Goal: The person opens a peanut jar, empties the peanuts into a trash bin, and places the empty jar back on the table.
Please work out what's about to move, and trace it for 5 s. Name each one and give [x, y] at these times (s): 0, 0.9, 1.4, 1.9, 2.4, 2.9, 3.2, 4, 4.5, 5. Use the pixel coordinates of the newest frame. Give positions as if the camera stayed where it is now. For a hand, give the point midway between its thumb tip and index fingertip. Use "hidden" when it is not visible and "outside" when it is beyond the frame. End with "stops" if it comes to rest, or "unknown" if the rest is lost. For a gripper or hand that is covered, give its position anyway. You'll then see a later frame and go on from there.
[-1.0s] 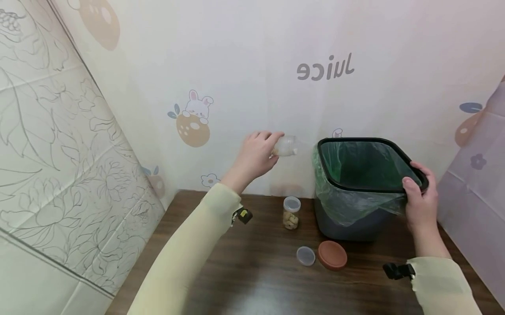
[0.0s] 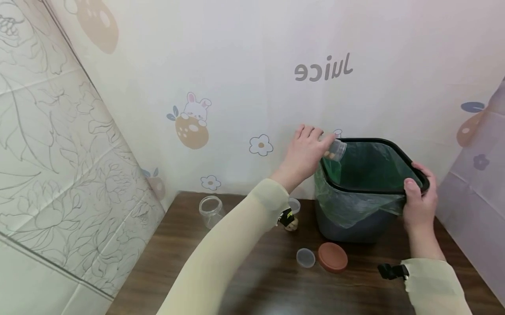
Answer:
small clear plastic jar: [332, 148] [352, 156] [353, 159] [352, 162] [351, 162] [351, 162] [351, 161] [349, 152] [319, 141] [270, 178]
left hand: [337, 145] [354, 150] [358, 154] [359, 155] [362, 155] [361, 155] [361, 154] [352, 147] [323, 141] [280, 177]

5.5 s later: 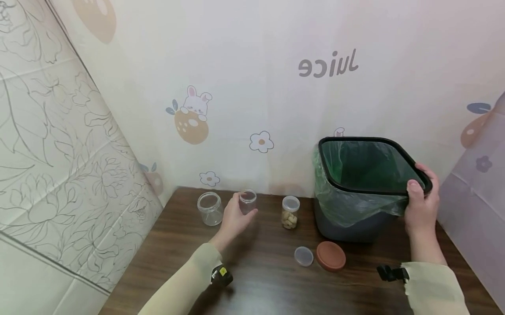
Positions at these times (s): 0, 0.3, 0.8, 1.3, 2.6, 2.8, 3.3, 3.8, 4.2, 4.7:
left hand: [259, 203] [255, 206] [253, 208] [253, 209] [252, 202] [254, 195] [283, 197] [297, 207] [301, 209] [302, 210]

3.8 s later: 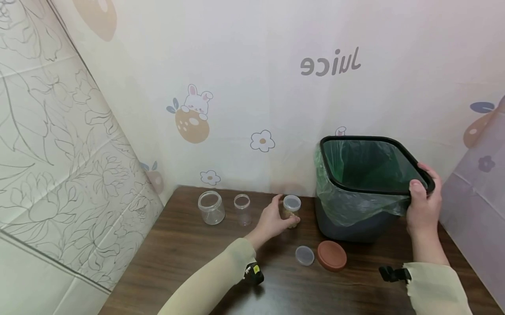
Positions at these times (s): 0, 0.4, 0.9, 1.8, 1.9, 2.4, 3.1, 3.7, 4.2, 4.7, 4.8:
small clear plastic jar: [290, 213] [290, 212] [291, 212] [285, 212] [283, 211] [271, 207] [267, 220] [275, 234] [275, 242] stops
translucent jar lid: [292, 202] [292, 202] [292, 202] [287, 204] [285, 203] [275, 198] [276, 214] [285, 233] [284, 240] stops
left hand: [298, 206] [302, 208] [303, 210] [298, 212] [296, 211] [285, 210] [279, 222] [285, 236] [284, 244] stops
right hand: [426, 170] [425, 170] [425, 170] [425, 171] [426, 171] [434, 177] [338, 218] [302, 229] [295, 236] [290, 242] [290, 242]

